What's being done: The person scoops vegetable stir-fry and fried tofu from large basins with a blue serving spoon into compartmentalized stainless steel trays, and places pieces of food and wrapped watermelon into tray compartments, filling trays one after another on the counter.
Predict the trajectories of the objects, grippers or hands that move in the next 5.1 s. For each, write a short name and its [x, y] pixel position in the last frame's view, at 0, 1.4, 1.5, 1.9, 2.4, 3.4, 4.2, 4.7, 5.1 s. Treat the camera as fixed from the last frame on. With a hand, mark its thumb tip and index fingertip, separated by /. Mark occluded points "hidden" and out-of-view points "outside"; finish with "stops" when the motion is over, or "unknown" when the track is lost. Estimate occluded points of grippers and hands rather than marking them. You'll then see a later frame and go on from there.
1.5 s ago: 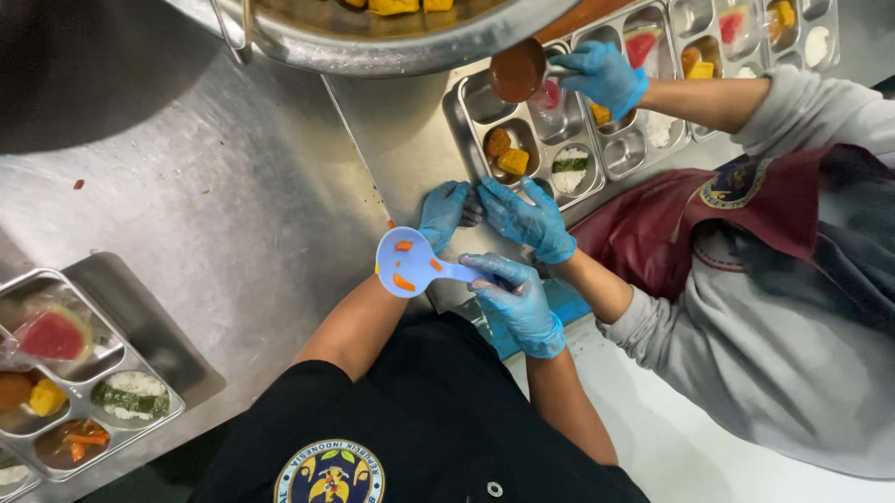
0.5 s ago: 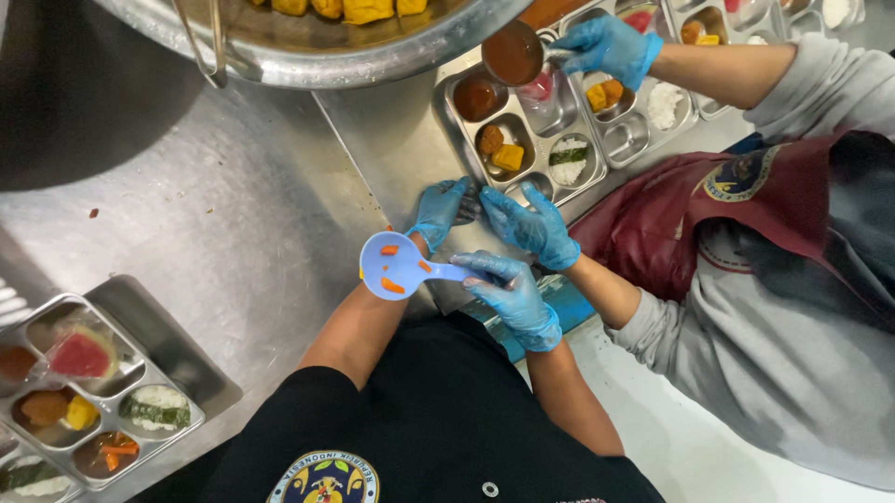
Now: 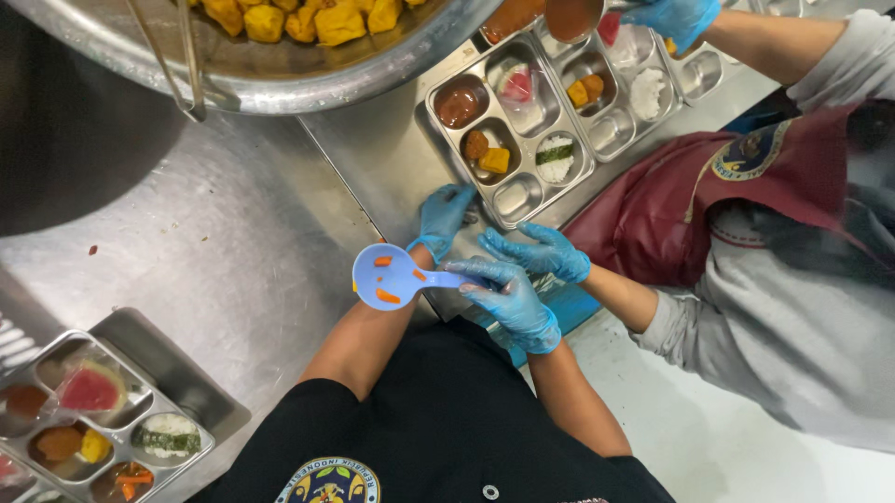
blue serving spoon: [408, 278] outside outside outside [51, 114] [181, 356] [325, 275] [325, 263] [323, 270]
steel compartment tray: [509, 130] [279, 255] [292, 246] [290, 277] [238, 266] [161, 320] [36, 418] [32, 435] [32, 435]
left hand: [470, 182]/[473, 193] [305, 339]/[324, 335] [314, 335]/[334, 334] [305, 362]/[321, 357] [267, 345]/[285, 342] [203, 397]/[211, 381] [67, 483]/[85, 476] [119, 397]/[118, 409] [96, 464]/[86, 483]
right hand: [458, 289]/[446, 268] outside outside outside [114, 93]/[79, 72] [234, 332]/[206, 325] [377, 270]/[361, 253] [376, 267]/[360, 249] [373, 272]/[357, 256]

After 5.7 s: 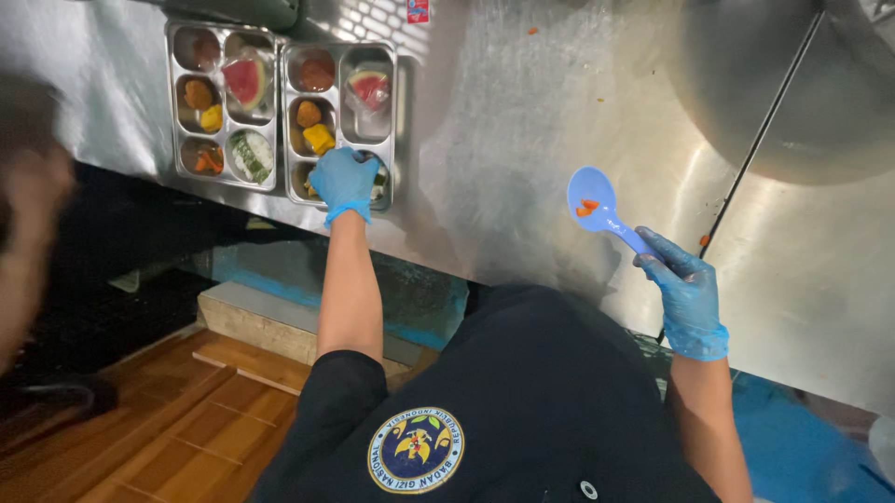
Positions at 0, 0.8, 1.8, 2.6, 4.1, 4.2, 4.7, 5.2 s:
blue serving spoon: [604, 214] [595, 211] [837, 276] outside [461, 179] [457, 180] [524, 155] [572, 152]
steel compartment tray: hidden hidden [887, 244] [509, 144] [488, 115] [486, 120] [397, 148] [191, 110]
left hand: [372, 157]/[360, 160] [305, 187]/[295, 183] [758, 275]/[759, 269] [480, 240]/[497, 241] [468, 210]/[482, 205] [467, 215]/[483, 211] [359, 217]/[374, 217] [337, 193]/[328, 175]
right hand: [644, 259]/[644, 234] [633, 254]/[632, 227] [863, 361]/[887, 334] outside [540, 197]/[492, 176] [534, 202]/[491, 182] [565, 198]/[569, 166] [608, 207]/[611, 175]

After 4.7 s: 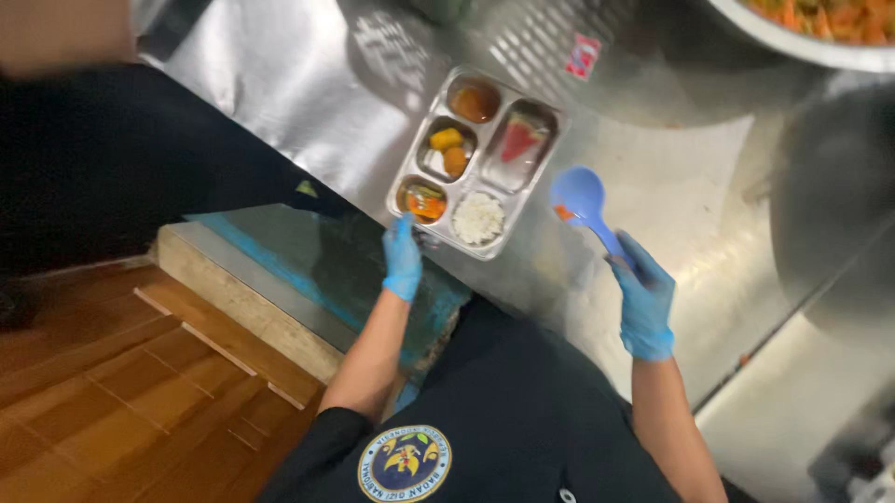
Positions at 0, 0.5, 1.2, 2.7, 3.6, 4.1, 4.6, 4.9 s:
blue serving spoon: [589, 212] [631, 225] [744, 321] outside outside outside [725, 165] [640, 210]
steel compartment tray: [475, 162] [305, 51] stops
steel compartment tray: outside outside outside [655, 245] [613, 184] [600, 157] [666, 169] [673, 181]
left hand: [408, 209]/[419, 212] [401, 180]/[395, 159] [627, 289]/[623, 283] [555, 288]/[559, 294] [533, 238]/[539, 230] [527, 215]/[534, 211] [578, 225]/[582, 227] [588, 233]/[594, 233]
right hand: [613, 261]/[623, 236] [647, 282]/[655, 255] [734, 381]/[752, 359] outside outside outside [787, 198]/[790, 174] [692, 239]/[669, 219]

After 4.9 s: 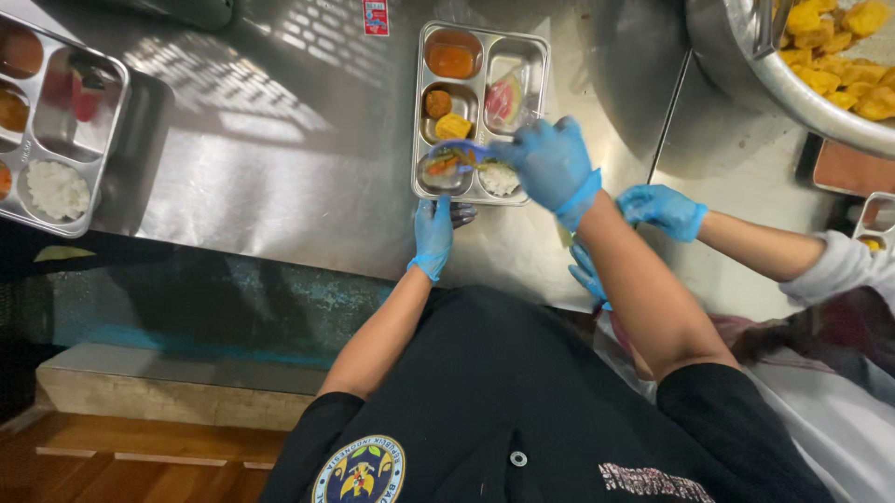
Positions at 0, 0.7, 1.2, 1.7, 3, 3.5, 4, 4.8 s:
blue serving spoon: [467, 152] [460, 162] [445, 166] [492, 147] [509, 143] [471, 151] [579, 146] [665, 389]
steel compartment tray: [481, 115] [478, 117] [459, 120] [329, 164] [93, 135] outside hidden hidden
left hand: [446, 191]/[452, 188] [437, 186]/[443, 179] [426, 188]/[438, 188] [295, 231]/[303, 231] [169, 188]/[170, 165] [321, 137]/[335, 149] [448, 153]/[439, 182] [796, 272]/[780, 264]
right hand: [520, 158]/[494, 150] [517, 192]/[499, 172] [504, 195]/[494, 177] [529, 187]/[527, 163] [543, 187]/[541, 161] [513, 200]/[511, 179] [595, 213]/[602, 183] [642, 417]/[650, 407]

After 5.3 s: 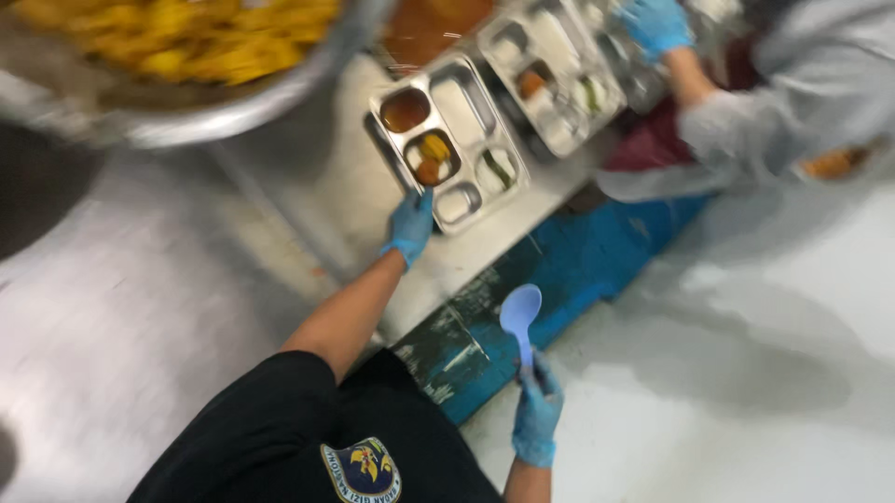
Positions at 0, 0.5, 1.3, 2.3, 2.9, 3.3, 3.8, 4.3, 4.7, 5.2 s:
blue serving spoon: [522, 323] [102, 238] outside outside [38, 492] [57, 459] [122, 370] [127, 344] [192, 306] [180, 285]
steel compartment tray: [447, 142] [186, 324] [82, 399] outside outside outside outside stops
left hand: [431, 188]/[426, 196] [212, 369]/[207, 370] [183, 418]/[205, 411] [154, 421]/[169, 404] [149, 440]/[172, 421] outside/[154, 492] outside [135, 450]/[148, 435] [199, 405]/[209, 398] [153, 403]/[174, 397]
right hand: [525, 370]/[531, 353] [188, 222]/[146, 203] outside outside [117, 425]/[54, 467] [123, 425]/[95, 413] [177, 378]/[164, 354] [190, 357]/[172, 332] [253, 318]/[237, 294] [233, 301]/[218, 280]

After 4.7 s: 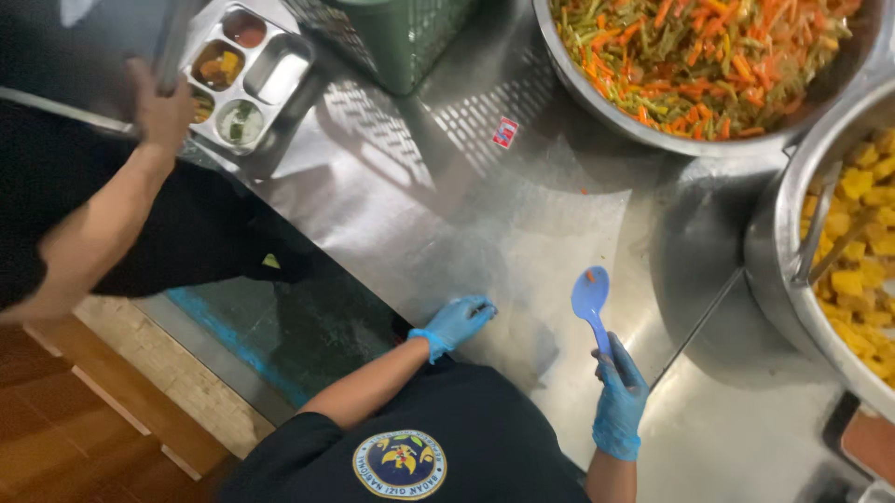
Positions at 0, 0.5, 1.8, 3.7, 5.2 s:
blue serving spoon: [594, 307] [592, 286] [586, 299] [562, 300] [728, 414]
plastic-wrapped watermelon slices: hidden hidden hidden [507, 64] [623, 377]
left hand: [492, 315]/[489, 316] [493, 284]/[486, 290] unknown
right hand: [602, 359]/[612, 339] [591, 329]/[598, 310] [575, 318]/[591, 305] [551, 363]/[576, 340] [722, 449]/[766, 454]

